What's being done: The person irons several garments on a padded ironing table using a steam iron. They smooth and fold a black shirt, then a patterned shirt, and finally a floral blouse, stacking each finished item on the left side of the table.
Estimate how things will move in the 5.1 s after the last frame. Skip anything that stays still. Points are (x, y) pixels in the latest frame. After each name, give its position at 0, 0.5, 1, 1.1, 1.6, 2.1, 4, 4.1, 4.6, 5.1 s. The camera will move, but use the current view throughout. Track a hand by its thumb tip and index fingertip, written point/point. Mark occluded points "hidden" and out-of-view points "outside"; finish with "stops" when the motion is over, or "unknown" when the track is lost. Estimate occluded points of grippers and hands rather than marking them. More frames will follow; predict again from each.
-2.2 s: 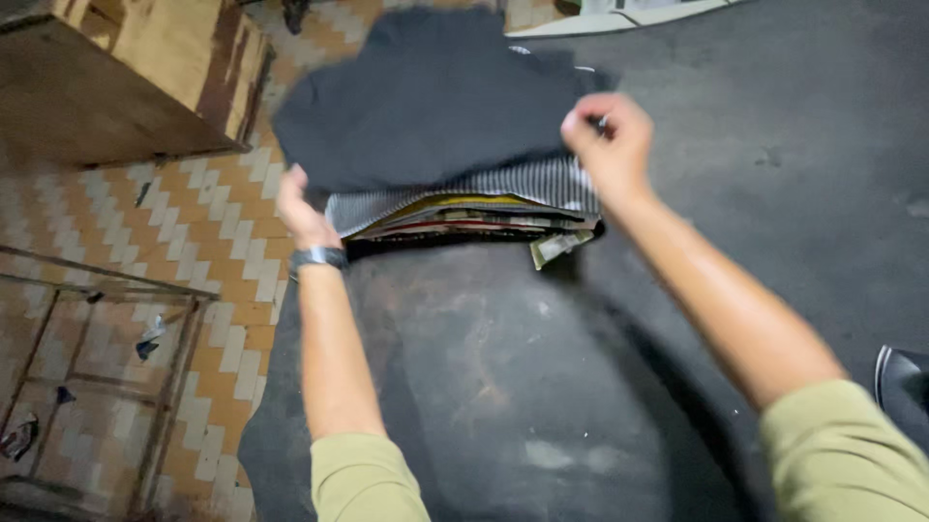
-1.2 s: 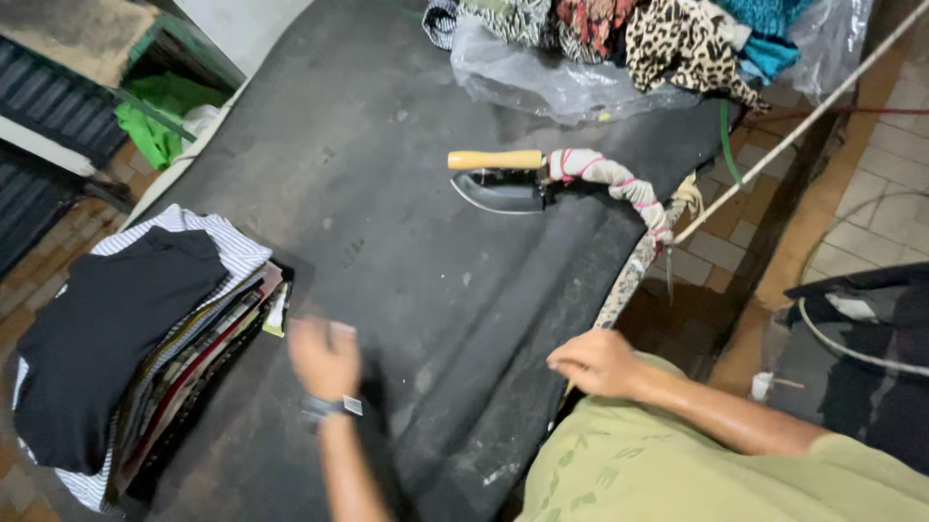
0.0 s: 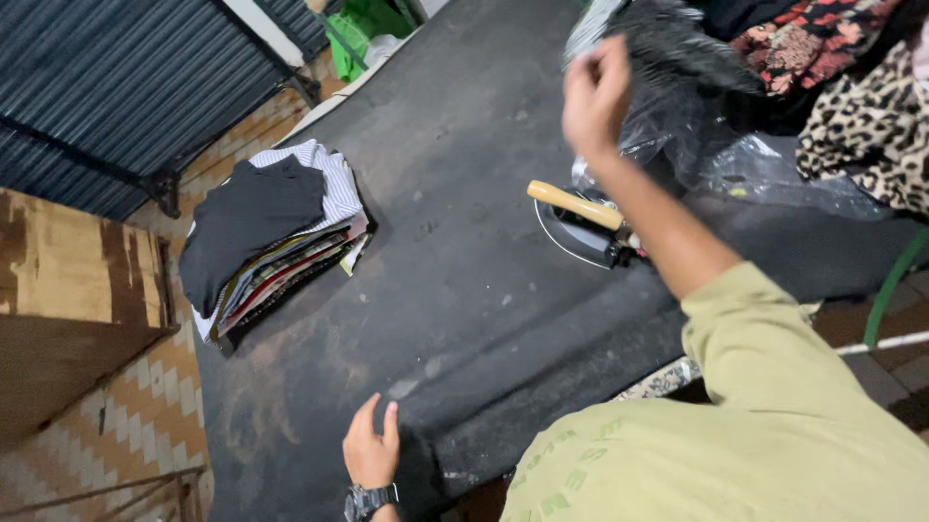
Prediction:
green zebra-patterned shirt: (660, 41) (445, 331) (402, 408) (417, 390) (401, 387) (391, 387) (408, 383) (407, 384) (397, 381) (404, 375)
steam iron with wooden handle: (581, 225) (581, 225) (581, 225) (581, 225) (581, 225) (581, 225) (581, 225) (581, 225) (556, 238) (539, 220)
clear plastic bag: (726, 157) (726, 157) (726, 157) (726, 157) (726, 157) (726, 157) hidden (628, 76) (584, 115) (584, 115)
left hand: (392, 405)/(375, 395) (342, 400)/(301, 383) (280, 468)/(260, 459) (309, 472)/(256, 494) (431, 378)/(409, 363) (414, 406)/(396, 394) (409, 418)/(396, 420) (410, 417)/(397, 420) (407, 356)/(404, 348) (374, 324)/(361, 320)
right hand: (578, 51)/(586, 59) (424, 508)/(416, 521) (517, 299)/(510, 291) (573, 236)/(586, 226) (642, 241)/(658, 217) (673, 243)/(674, 242) unknown

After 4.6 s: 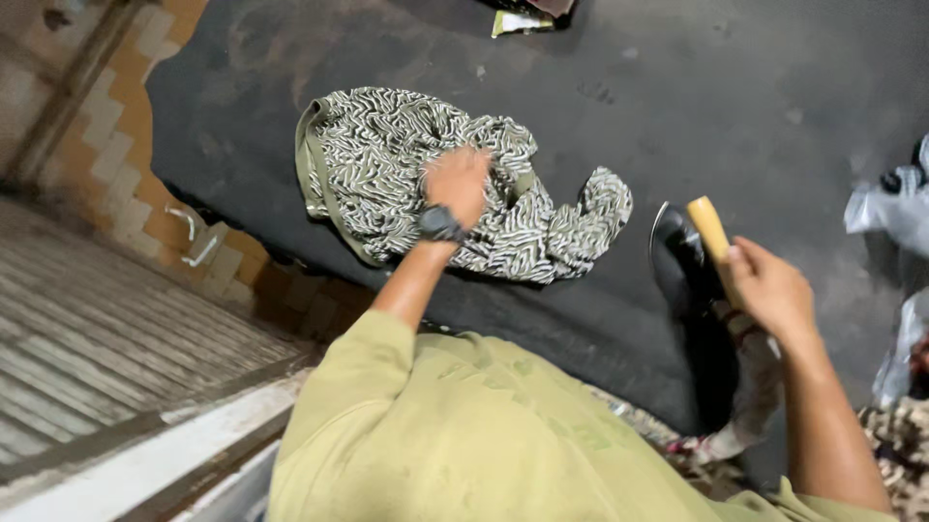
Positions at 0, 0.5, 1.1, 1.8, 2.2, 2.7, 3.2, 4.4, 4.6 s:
green zebra-patterned shirt: (436, 181) (442, 186) (475, 169) (504, 243) (521, 245) (548, 252) (501, 264) (527, 226) (526, 228)
steam iron with wooden handle: (697, 261) (770, 259) stops
left hand: (468, 177)/(472, 168) (481, 122)/(473, 102) (367, 16)/(362, 10) (377, 158)/(369, 146) (392, 165)/(391, 150) (133, 94)/(124, 66) outside (394, 264)/(376, 233) (392, 304)/(382, 290)
right hand: (738, 258)/(751, 237) (721, 256)/(747, 234) (815, 311)/(801, 313) (700, 324)/(720, 328) (628, 244)/(650, 239) (743, 340)/(754, 333) unknown

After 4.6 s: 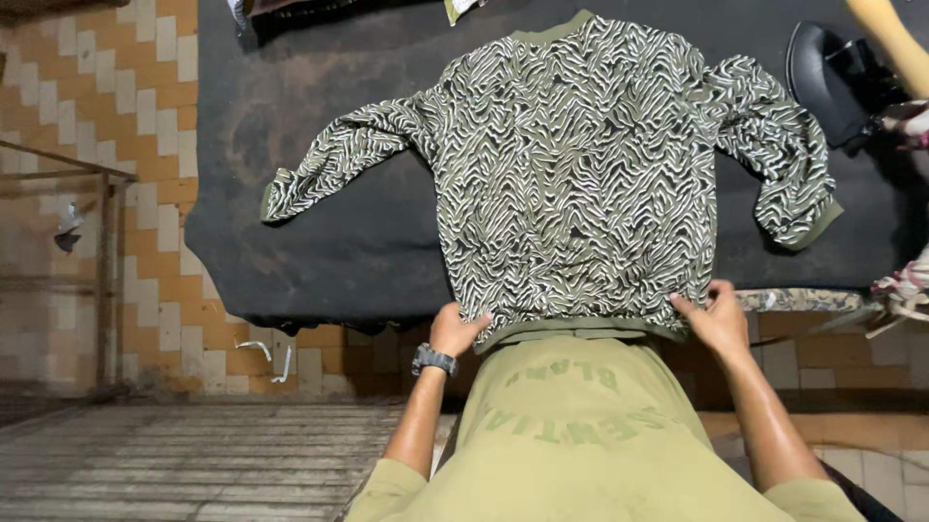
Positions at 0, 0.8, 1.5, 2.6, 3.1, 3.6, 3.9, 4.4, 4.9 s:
green zebra-patterned shirt: (573, 181) (587, 209) (590, 204) (586, 203) (579, 210) (571, 212) (573, 214) (569, 211) (566, 211)
left hand: (489, 317)/(471, 311) (492, 355)/(479, 349) (528, 146)/(506, 117) (463, 169)/(459, 162) (464, 187)/(478, 182) (417, 186)/(407, 162) (439, 185)/(424, 181) (400, 166)/(394, 179) (397, 179)/(391, 188)
right hand: (676, 299)/(705, 289) (698, 328)/(719, 329) (643, 123)/(665, 83) outside (867, 100)/(867, 95) (675, 127)/(680, 121) (686, 121)/(696, 114) (695, 118)/(691, 107) (686, 124)/(693, 113)

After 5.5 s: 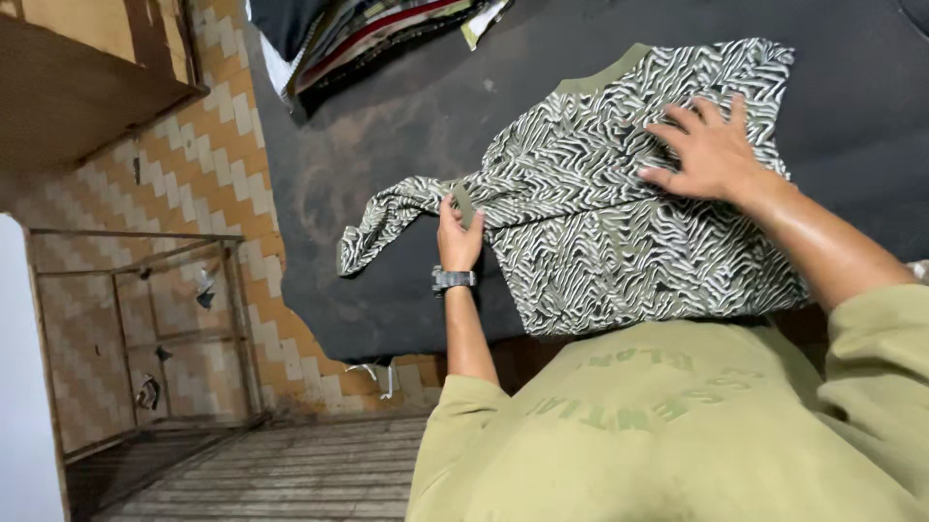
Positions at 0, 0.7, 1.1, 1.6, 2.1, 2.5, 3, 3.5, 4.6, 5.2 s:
green zebra-patterned shirt: (639, 196) (659, 197) (659, 195) (646, 190) (645, 196) (628, 198) (651, 200) (645, 195) (659, 191) (642, 186)
left hand: (481, 210)/(458, 197) (537, 184)/(529, 184) (576, 188)/(561, 158) (396, 213)/(370, 199) (464, 186)/(429, 184) (517, 177)/(518, 162) (494, 165)/(486, 161) (500, 149)/(496, 148) (606, 189)/(579, 144) (607, 169)/(570, 138)
right hand: (640, 175)/(638, 129) (576, 134)/(566, 148) (603, 154)/(614, 133) (610, 181)/(623, 146) (728, 163)/(718, 159) (804, 163)/(761, 151) (859, 135)/(838, 117) (824, 85)/(840, 90) (806, 115)/(846, 100) (693, 180)/(692, 169)

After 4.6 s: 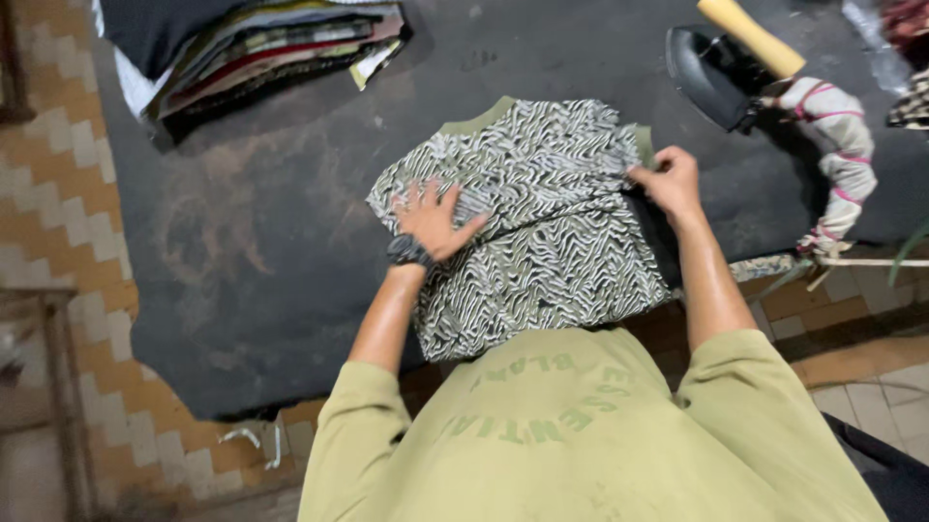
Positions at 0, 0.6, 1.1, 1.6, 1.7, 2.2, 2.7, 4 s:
steam iron with wooden handle: (729, 70) (729, 70) (729, 70) (688, 87) (643, 123) (560, 106) (550, 95) (505, 181)
left hand: (487, 222)/(460, 183) (486, 206)/(453, 177) (555, 208)/(544, 173) (391, 184)/(381, 177) (378, 187)/(371, 176) (371, 189)/(368, 184) (375, 184)/(370, 190) (335, 246)/(320, 248)
right hand: (629, 167)/(653, 156) (555, 215)/(553, 206) (607, 166)/(616, 157) (703, 89)/(719, 70) (667, 116)/(679, 93) (575, 110)/(571, 87) (548, 119)/(545, 98) (519, 183)/(502, 156)

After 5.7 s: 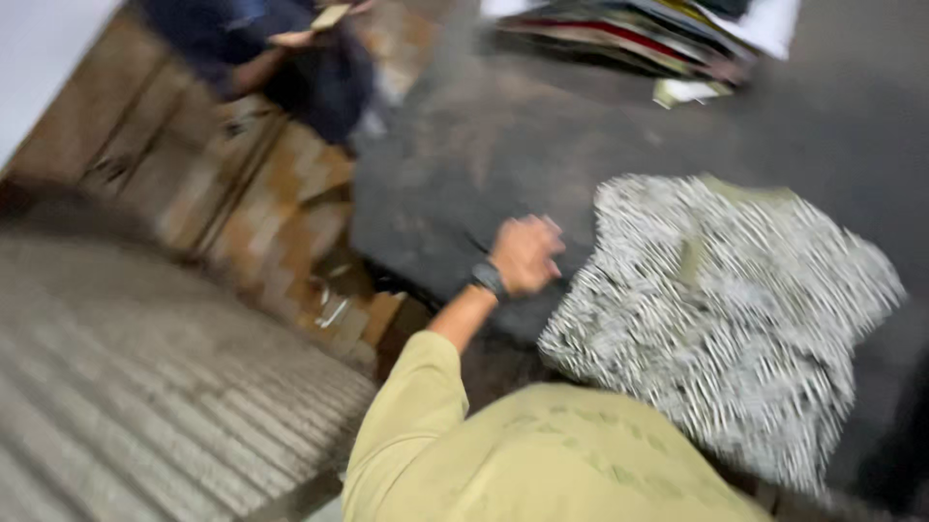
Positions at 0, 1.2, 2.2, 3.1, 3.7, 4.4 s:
green zebra-patterned shirt: (718, 312) (741, 283) (774, 264) (769, 282) stops
steam iron with wooden handle: hidden outside outside (663, 209) (674, 274) (783, 334)
left hand: (553, 269)/(556, 254) (594, 248)/(587, 251) (575, 276)/(566, 267) (566, 273)/(565, 267) (548, 283)/(543, 264) (552, 279)/(548, 267)
right hand: (865, 335)/(896, 318) (893, 341)/(903, 341) outside (664, 214)/(667, 176) (701, 290)/(681, 243) (799, 344)/(809, 304)

